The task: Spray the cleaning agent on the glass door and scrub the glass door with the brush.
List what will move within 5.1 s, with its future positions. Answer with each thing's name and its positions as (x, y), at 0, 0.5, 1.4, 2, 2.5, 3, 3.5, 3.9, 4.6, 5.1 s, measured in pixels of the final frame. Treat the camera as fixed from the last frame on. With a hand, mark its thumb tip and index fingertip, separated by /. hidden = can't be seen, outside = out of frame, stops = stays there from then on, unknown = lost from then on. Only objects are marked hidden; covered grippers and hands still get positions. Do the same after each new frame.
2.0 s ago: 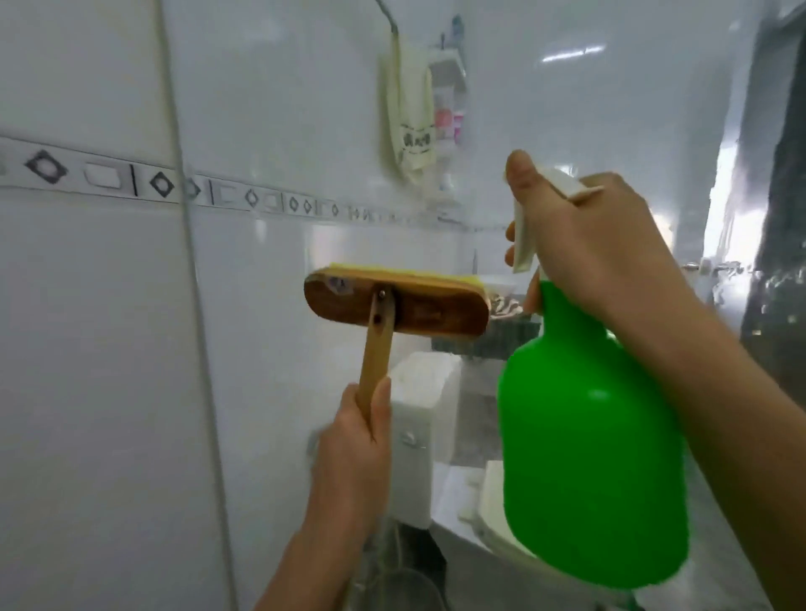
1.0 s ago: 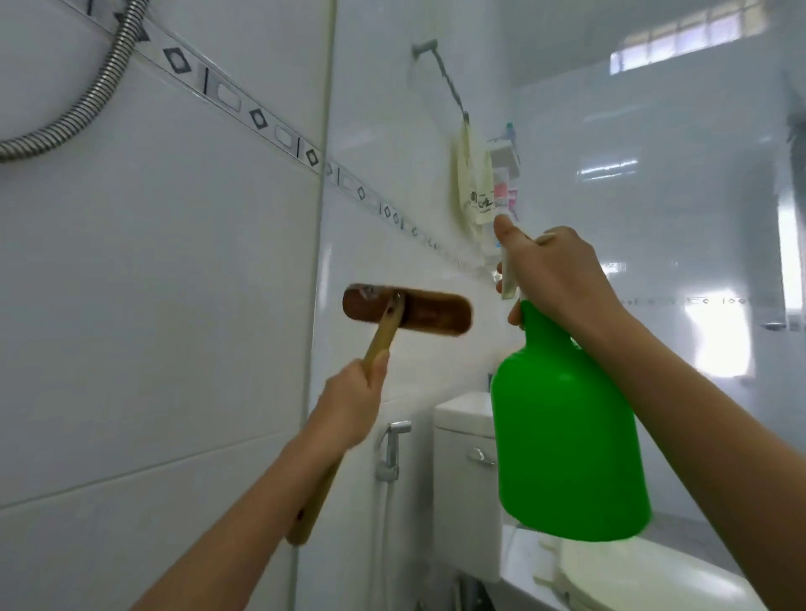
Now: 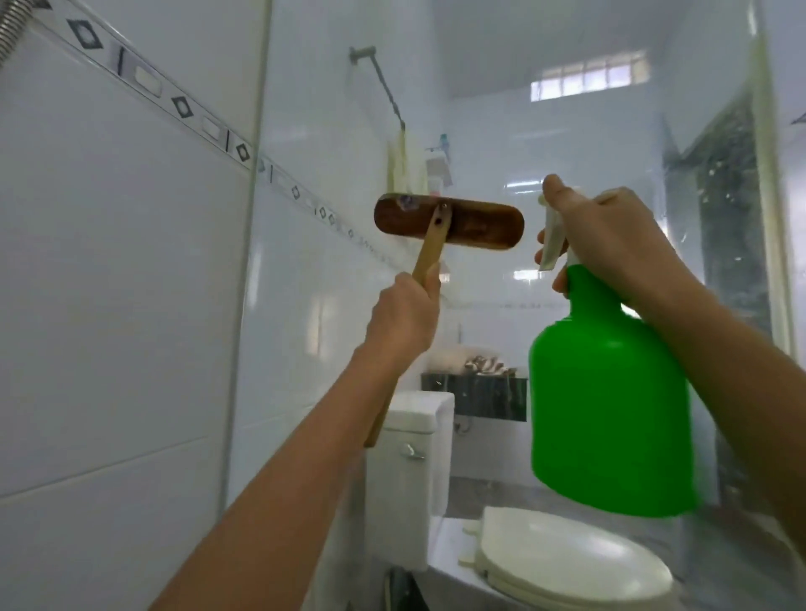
wooden scrub brush with yellow bristles: (437, 233) (463, 225) (583, 182) (610, 327) (633, 239) (652, 258) (656, 351) (597, 362) (521, 486) (418, 495)
green spray bottle: (608, 385) (732, 413) outside outside outside outside outside outside outside outside
left hand: (442, 264)/(430, 293) (469, 252)/(454, 284) (587, 213)/(561, 252) (613, 384)/(583, 401) (632, 281)/(598, 310) (654, 306)/(621, 333) (665, 410)/(637, 428) (609, 429)/(590, 451) (526, 548)/(505, 559) (414, 548)/(407, 563)
right hand: (545, 173)/(536, 228) (656, 180)/(633, 232) (779, 208)/(757, 266) outside outside outside outside/(801, 404) outside/(790, 447) (690, 448)/(647, 490) (554, 536)/(536, 569)

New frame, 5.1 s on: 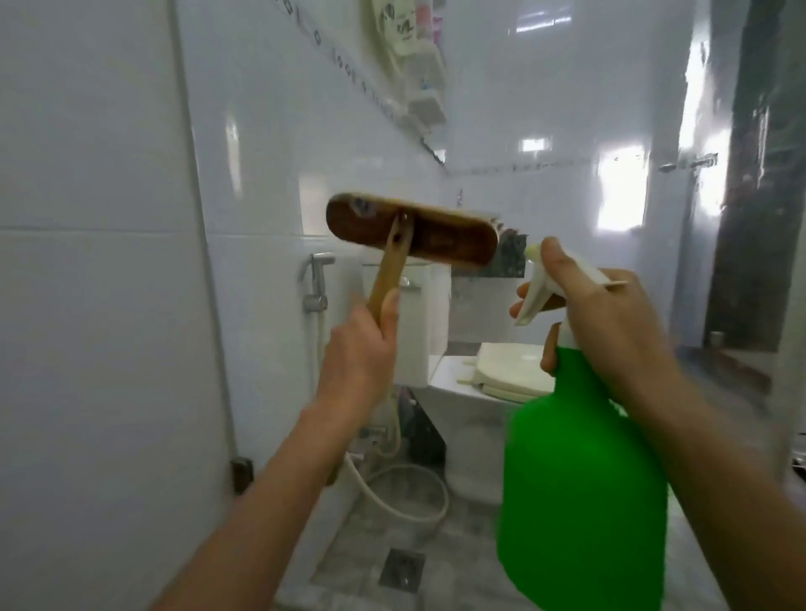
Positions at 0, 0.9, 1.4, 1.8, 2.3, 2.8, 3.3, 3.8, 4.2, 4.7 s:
wooden scrub brush with yellow bristles: (399, 244) (246, 267) (230, 219) (253, 350) (226, 162) (305, 84) (410, 165) (509, 268) (568, 311) (675, 343)
green spray bottle: (583, 466) (469, 457) (440, 428) (429, 441) (440, 430) (529, 421) (658, 448) (795, 487) outside outside
left hand: (396, 288)/(393, 315) (251, 310)/(247, 320) (232, 257)/(223, 276) (256, 396)/(255, 413) (239, 202)/(241, 228) (323, 132)/(320, 162) (423, 217)/(414, 239) (518, 322)/(495, 333) (574, 371)/(544, 372) (696, 404)/(635, 389)
right hand: (544, 236)/(523, 291) (418, 266)/(418, 307) (383, 244)/(384, 297) (376, 259)/(375, 312) (399, 231)/(392, 288) (483, 200)/(467, 256) (590, 209)/(567, 263) (722, 228)/(683, 288) outside/(764, 300) outside

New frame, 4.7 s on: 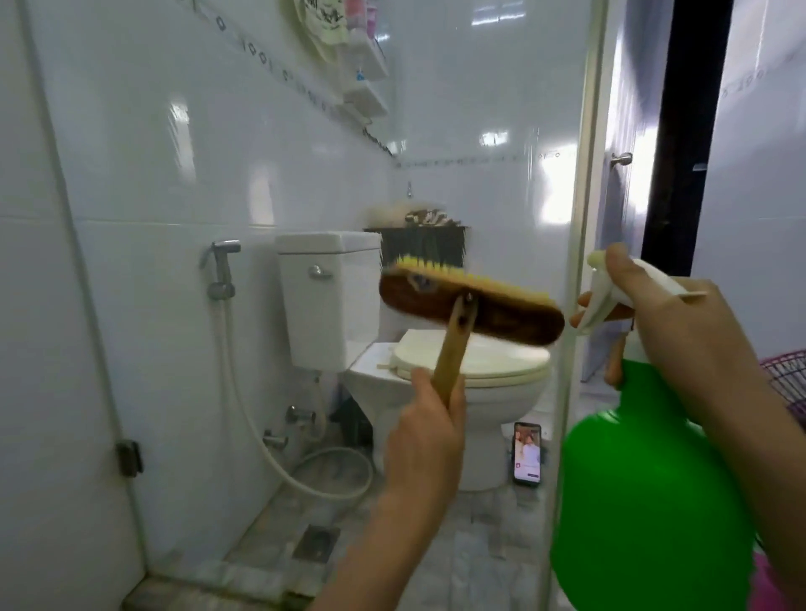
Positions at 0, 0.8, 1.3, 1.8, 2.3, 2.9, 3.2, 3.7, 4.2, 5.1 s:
wooden scrub brush with yellow bristles: (462, 319) (460, 355) (428, 452) (442, 539) (408, 553) (318, 484) (267, 509) (207, 435) (160, 465) (188, 545)
green spray bottle: (652, 486) outside outside outside outside outside outside (282, 529) (216, 541) (214, 598)
left hand: (463, 369)/(438, 360) (463, 423)/(442, 414) (436, 517)/(417, 507) (440, 610)/(420, 593) outside/(389, 609) (316, 545)/(310, 538) (271, 565)/(270, 569) (192, 484)/(186, 494) (146, 515)/(157, 532) (175, 592)/(172, 584)
right hand: (617, 243)/(582, 302) (602, 373)/(584, 434) (552, 445)/(545, 507) (546, 476)/(558, 556) (506, 484)/(503, 548) (404, 452)/(404, 496) (346, 436)/(351, 482) (258, 364)/(271, 412) (215, 389)/(223, 433) (216, 459)/(224, 503)

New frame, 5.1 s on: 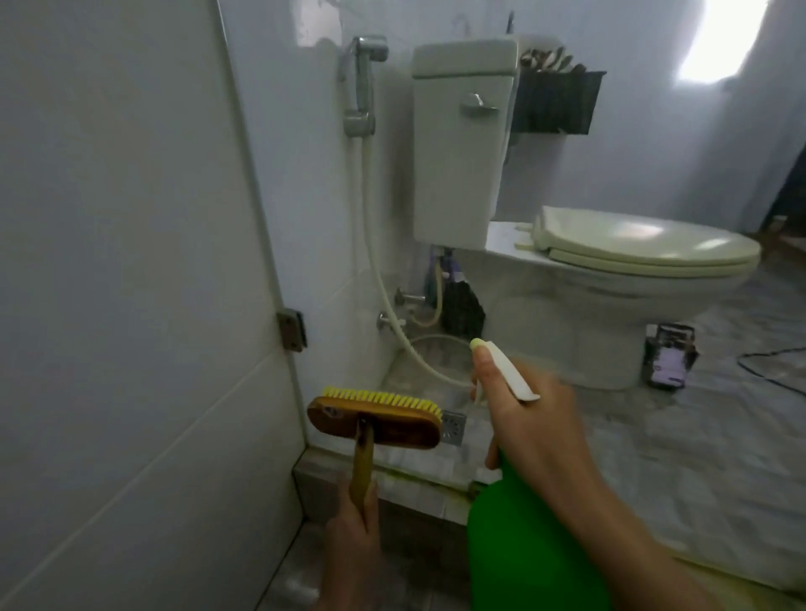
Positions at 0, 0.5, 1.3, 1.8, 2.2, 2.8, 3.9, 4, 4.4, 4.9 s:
wooden scrub brush with yellow bristles: (365, 432) (375, 452) (349, 451) (365, 513) (425, 522) (472, 435) (425, 472) (385, 401) (366, 448) (389, 390)
green spray bottle: (529, 529) (517, 566) outside outside outside outside outside outside outside outside
left hand: (368, 480)/(353, 469) (370, 503)/(359, 502) (355, 500)/(354, 513) (358, 554)/(349, 585) (420, 575)/outside (480, 505)/(465, 507) (432, 520)/(424, 528) (395, 454)/(394, 465) (369, 493)/(361, 504) (401, 447)/(400, 452)
right hand: (478, 347)/(477, 402) (474, 382)/(473, 438) (484, 428)/(487, 484) (470, 464)/(481, 516) (593, 528)/(599, 582) (698, 547)/(686, 592) (597, 511)/(585, 551) (589, 511)/(581, 555) (554, 508)/(547, 548) (541, 479)/(531, 516)

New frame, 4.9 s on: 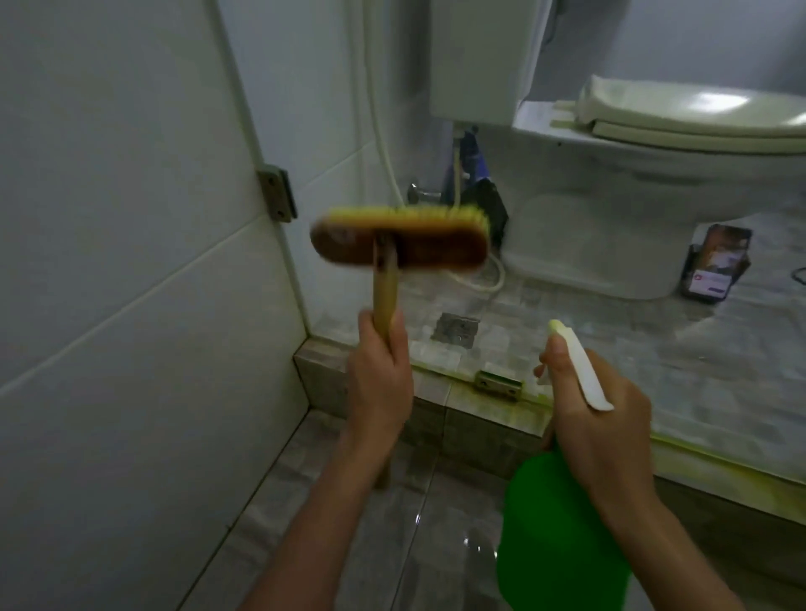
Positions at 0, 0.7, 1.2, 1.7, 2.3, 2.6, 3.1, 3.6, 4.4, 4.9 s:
wooden scrub brush with yellow bristles: (387, 254) (409, 145) (519, 124) (599, 267) (674, 291) (701, 352) outside outside (558, 437) (480, 426)
green spray bottle: (560, 504) outside outside outside outside outside outside outside outside outside
left hand: (398, 315)/(399, 325) (400, 220)/(382, 235) (539, 221)/(528, 238) (628, 344)/(592, 339) (701, 375)/(648, 364) (727, 427)/(680, 415) outside/(758, 459) outside/(780, 455) (568, 485)/(555, 505) (491, 469)/(493, 497)
right hand: (558, 341)/(541, 387) (778, 173)/(684, 243) outside outside outside outside outside outside outside (710, 489)/(743, 541)

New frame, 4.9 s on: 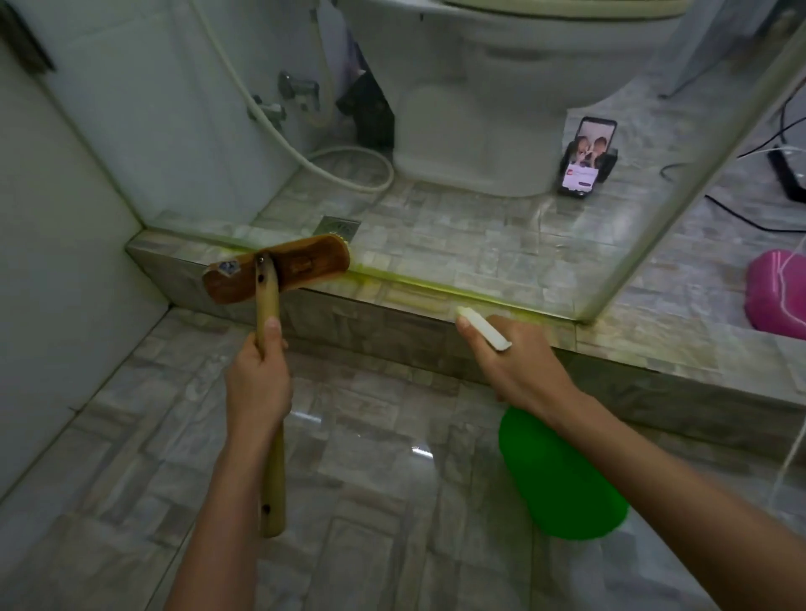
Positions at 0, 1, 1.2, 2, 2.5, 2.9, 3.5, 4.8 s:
wooden scrub brush with yellow bristles: (267, 281) (383, 298) (421, 309) (385, 298) (509, 328) (505, 325) (506, 326) (270, 273)
green spray bottle: (550, 451) (548, 415) (543, 414) (677, 465) (679, 455) (699, 471) (669, 458) (473, 387)
left hand: (272, 316)/(290, 346) (387, 327)/(374, 348) (414, 338)/(396, 355) (390, 329)/(379, 352) (506, 365)/(483, 379) (503, 360)/(480, 378) (501, 362)/(482, 378) (271, 302)/(269, 331)
right hand: (460, 316)/(484, 356) (483, 256)/(483, 305) (479, 252)/(481, 304) (619, 298)/(591, 346) (617, 282)/(590, 319) (635, 298)/(619, 344) (605, 290)/(590, 333) (406, 251)/(411, 302)

